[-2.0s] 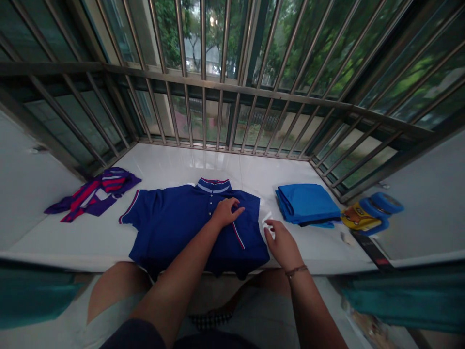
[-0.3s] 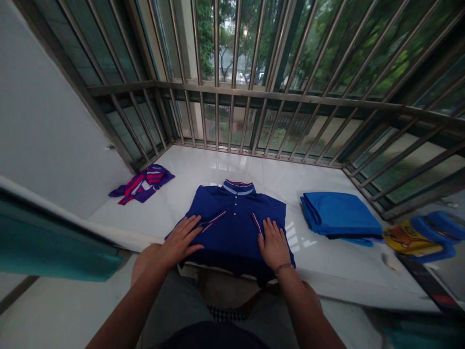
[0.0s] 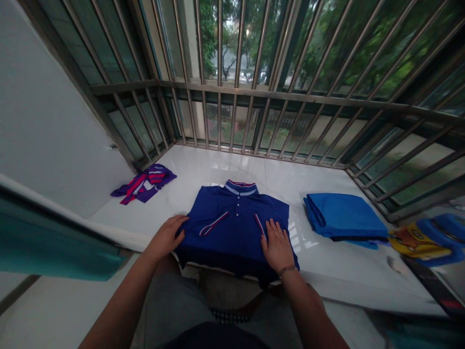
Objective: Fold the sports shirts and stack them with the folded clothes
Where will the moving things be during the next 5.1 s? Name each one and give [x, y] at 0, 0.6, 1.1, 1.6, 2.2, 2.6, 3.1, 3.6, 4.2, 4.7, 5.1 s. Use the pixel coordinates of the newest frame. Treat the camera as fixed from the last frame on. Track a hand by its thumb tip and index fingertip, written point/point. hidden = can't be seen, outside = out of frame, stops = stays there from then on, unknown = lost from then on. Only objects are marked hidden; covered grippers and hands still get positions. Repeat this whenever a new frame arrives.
navy blue polo shirt: [232, 231] [232, 230] [233, 229] [235, 229] [238, 223] [236, 231] [236, 232] [235, 233] [238, 220] [241, 229] [238, 232]
left hand: [185, 228]/[190, 218] [172, 222]/[179, 219] [202, 206]/[208, 200] [225, 188]/[218, 189] [230, 176]/[230, 175] [212, 206]/[219, 207] [206, 190]/[210, 191] [208, 189]/[203, 189] [215, 160]/[209, 160] [191, 219]/[187, 222] [200, 210]/[198, 204]

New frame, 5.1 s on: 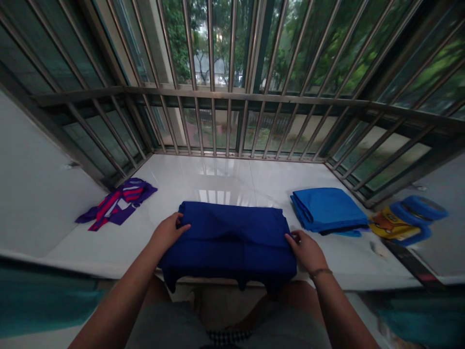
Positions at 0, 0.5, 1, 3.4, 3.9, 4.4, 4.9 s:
navy blue polo shirt: [230, 242] [230, 243] [228, 242] [233, 253] [234, 237] [233, 211] [236, 208]
left hand: [186, 224]/[183, 217] [180, 221]/[182, 216] [192, 211]/[193, 205] unknown
right hand: [287, 235]/[290, 236] [292, 237]/[295, 242] [271, 213]/[271, 210] [340, 311]/[331, 302] unknown

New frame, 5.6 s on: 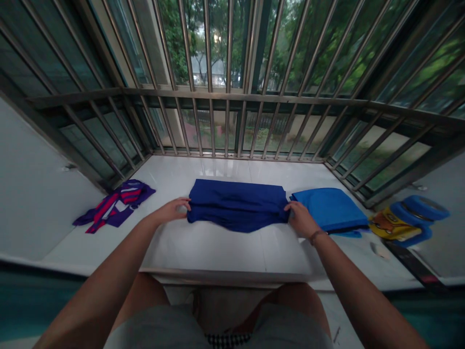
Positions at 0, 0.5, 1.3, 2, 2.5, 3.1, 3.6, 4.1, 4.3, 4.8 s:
navy blue polo shirt: [238, 205] [239, 211] [234, 230] [232, 232] [233, 244] [231, 228] [240, 227] [212, 224] [213, 227] [205, 227]
left hand: [191, 215]/[190, 208] [189, 229]/[191, 231] [190, 226]/[193, 222] [176, 270]/[182, 253] [159, 270]/[163, 269] [178, 220]/[172, 217] [179, 223]/[180, 229] [174, 212]/[181, 229] [181, 214]/[181, 225] [181, 228]/[172, 233]
right hand: [289, 215]/[283, 205] [290, 237]/[282, 236] [280, 229]/[275, 224] [292, 267]/[287, 246] [317, 276]/[308, 273] [287, 233]/[295, 237] [292, 215]/[300, 213] [180, 222]/[178, 220] [175, 243]/[173, 233] [217, 212]/[220, 203]

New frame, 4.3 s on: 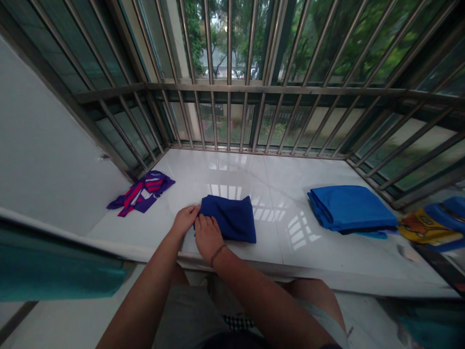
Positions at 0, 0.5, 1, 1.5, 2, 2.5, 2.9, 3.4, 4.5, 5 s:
navy blue polo shirt: [230, 218] [223, 218] [225, 219] [226, 220] [226, 219] [229, 218] [240, 225] [267, 249] [374, 186] [355, 204]
left hand: [200, 204]/[200, 214] [200, 217]/[192, 222] [201, 224]/[192, 230] [217, 197]/[210, 196] [201, 198]/[199, 198] [217, 218]/[212, 207] [226, 242]/[216, 220] [227, 263]/[243, 255] [222, 245]/[222, 229] [221, 244]/[221, 230]
right hand: [195, 231]/[193, 222] [234, 204]/[236, 196] [239, 199]/[242, 203] [238, 200]/[242, 205] [238, 200]/[242, 200] [239, 209]/[251, 199] [261, 226]/[268, 219] [292, 281]/[281, 276] [387, 181]/[379, 180] [346, 213]/[367, 216]

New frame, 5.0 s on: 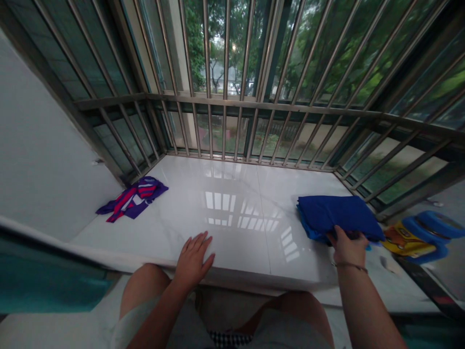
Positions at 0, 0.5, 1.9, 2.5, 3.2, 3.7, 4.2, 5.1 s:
purple and pink sports shirt: [134, 198] [134, 196] [197, 245] [204, 270] [263, 265] [250, 246] [239, 262] [245, 290]
left hand: [210, 253]/[211, 239] [151, 202]/[139, 198] [211, 246]/[213, 245] [195, 245]/[189, 246] [210, 203]/[207, 202] [261, 267]/[254, 261] [251, 274]/[245, 280] [214, 285]/[218, 276]

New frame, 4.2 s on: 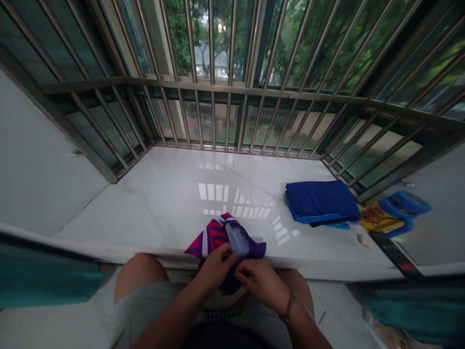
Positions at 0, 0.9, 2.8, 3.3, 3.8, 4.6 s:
purple and pink sports shirt: [227, 244] [228, 266] [235, 266] [222, 243] [230, 211] [233, 214]
left hand: [239, 256]/[234, 261] [203, 267]/[207, 259] [165, 259]/[156, 266] [146, 203]/[138, 197] [202, 181]/[202, 175] [205, 243]/[204, 223]
right hand: [236, 271]/[237, 276] [266, 258]/[261, 266] [316, 259]/[309, 259] [324, 201]/[320, 195] [257, 177]/[257, 171] [253, 240]/[253, 242]

